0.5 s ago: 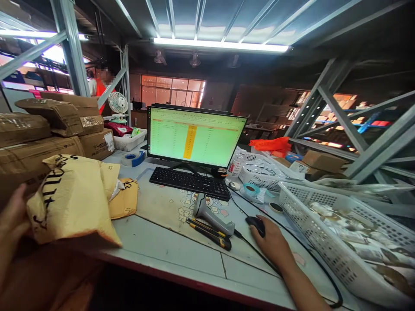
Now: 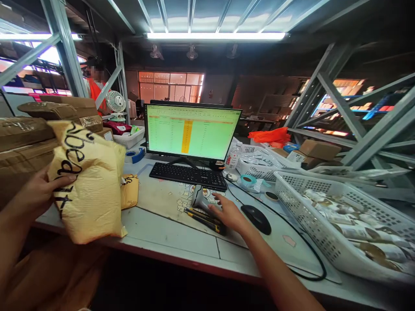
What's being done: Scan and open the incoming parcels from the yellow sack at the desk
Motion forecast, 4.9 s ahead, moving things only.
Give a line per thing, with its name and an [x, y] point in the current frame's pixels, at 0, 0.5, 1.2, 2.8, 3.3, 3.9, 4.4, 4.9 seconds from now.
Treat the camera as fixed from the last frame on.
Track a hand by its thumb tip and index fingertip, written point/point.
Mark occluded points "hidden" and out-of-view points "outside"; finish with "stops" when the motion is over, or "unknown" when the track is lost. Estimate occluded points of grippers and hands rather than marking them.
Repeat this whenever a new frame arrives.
large yellow padded mailer: [89, 183] [155, 215] [146, 217] [150, 223] [149, 223] [140, 196] [130, 207] [121, 207]
grey barcode scanner: [205, 202] [206, 200] [183, 185] [227, 218] stops
yellow and black utility knife: [205, 220] [205, 220] [205, 220] [205, 220] [205, 220] [203, 206] [201, 185] [109, 175]
left hand: [81, 172]/[79, 169] [130, 236]/[147, 229] [187, 268]/[185, 232] [126, 246]/[143, 229] [124, 247]/[143, 229] [132, 160]/[128, 157] [124, 175]/[116, 171] [106, 169]/[102, 174]
right hand: [211, 205]/[212, 195] [209, 205]/[211, 199] [192, 197]/[205, 198] [202, 183]/[206, 181] [204, 185]/[207, 182] [199, 224]/[197, 216] [206, 184]/[202, 172] [152, 172]/[132, 164]

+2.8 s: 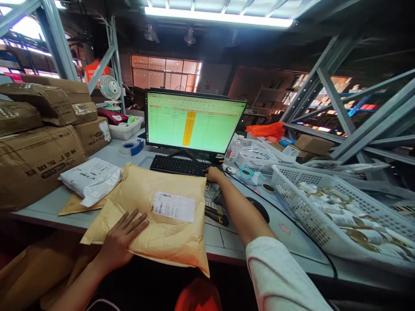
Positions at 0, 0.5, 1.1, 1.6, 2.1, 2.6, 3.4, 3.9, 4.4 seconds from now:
large yellow padded mailer: [154, 216] [154, 216] [149, 191] [136, 202] [131, 204] [124, 194] [129, 218] [123, 214] [90, 261]
yellow and black utility knife: [217, 216] [217, 216] [219, 203] [224, 182] [124, 173] [208, 167] [209, 267] stops
left hand: [132, 239]/[148, 222] [129, 241]/[149, 222] [141, 153]/[135, 150] [130, 170]/[120, 164] [113, 164]/[107, 168] [107, 167]/[102, 169] [139, 189]/[132, 198] [114, 172]/[112, 179] [113, 195]/[112, 196]
right hand: [203, 175]/[206, 173] [206, 177]/[209, 175] [203, 216]/[200, 208] [220, 179]/[214, 166] [163, 166]/[140, 157] [215, 170]/[209, 160] [134, 201]/[143, 196] [137, 205]/[157, 217] [101, 192]/[122, 202]

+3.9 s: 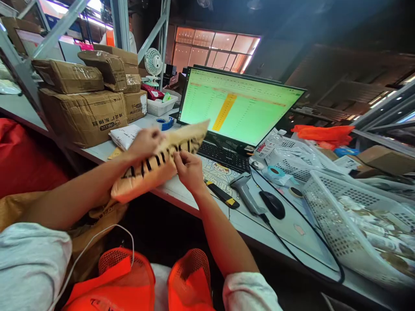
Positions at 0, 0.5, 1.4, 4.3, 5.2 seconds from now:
large yellow padded mailer: [159, 162] [138, 178] [151, 190] [194, 216] outside
left hand: [157, 132]/[154, 137] [160, 142]/[156, 145] [139, 168]/[141, 166] unknown
right hand: [173, 155]/[184, 171] [156, 134]/[162, 152] [171, 180]/[165, 171] [260, 222]/[245, 222] [373, 250]/[376, 241]

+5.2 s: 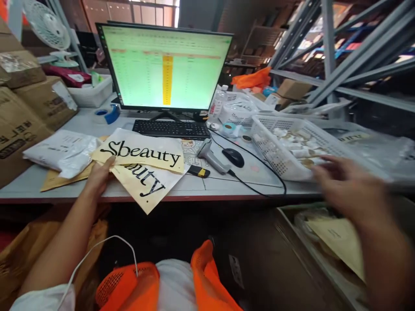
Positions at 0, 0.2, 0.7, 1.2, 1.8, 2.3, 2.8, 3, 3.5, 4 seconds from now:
grey barcode scanner: [213, 156] [213, 156] [211, 146] [223, 137] [193, 154] [154, 162] [186, 146] [183, 142] [189, 141] [221, 120]
frosted Sbeauty pouch: [139, 149] [142, 152] [143, 138] [142, 161] [144, 173] [146, 182] [67, 109] [76, 168] [97, 180] hidden
left hand: [116, 157]/[114, 154] [99, 157]/[74, 148] [114, 127]/[117, 125] [125, 135]/[123, 137] [132, 148]/[128, 156] [137, 150]/[137, 160] [22, 99]/[17, 97] [102, 175]/[106, 170] [133, 195]/[141, 189] unknown
right hand: [303, 166]/[303, 157] [225, 161]/[227, 152] [209, 154]/[214, 152] [216, 153]/[218, 148] [190, 170]/[189, 165] [155, 173]/[153, 168] [186, 160]/[182, 155] [183, 155]/[178, 151] [188, 153]/[188, 151] [216, 140]/[214, 135]

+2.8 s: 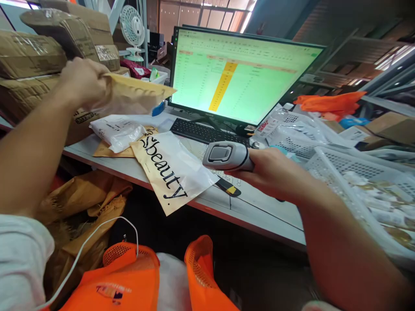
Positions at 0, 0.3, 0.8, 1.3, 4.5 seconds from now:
grey barcode scanner: [227, 156] [224, 151] [230, 152] [283, 140] [260, 177]
frosted Sbeauty pouch: [133, 95] [123, 145] [134, 160] hidden hidden
left hand: [108, 81]/[104, 79] [140, 158]/[143, 155] [158, 185]/[166, 182] unknown
right hand: [226, 170]/[223, 164] [223, 165]/[217, 159] [229, 165]/[228, 161] [273, 160]/[270, 154] [215, 147]/[217, 141]

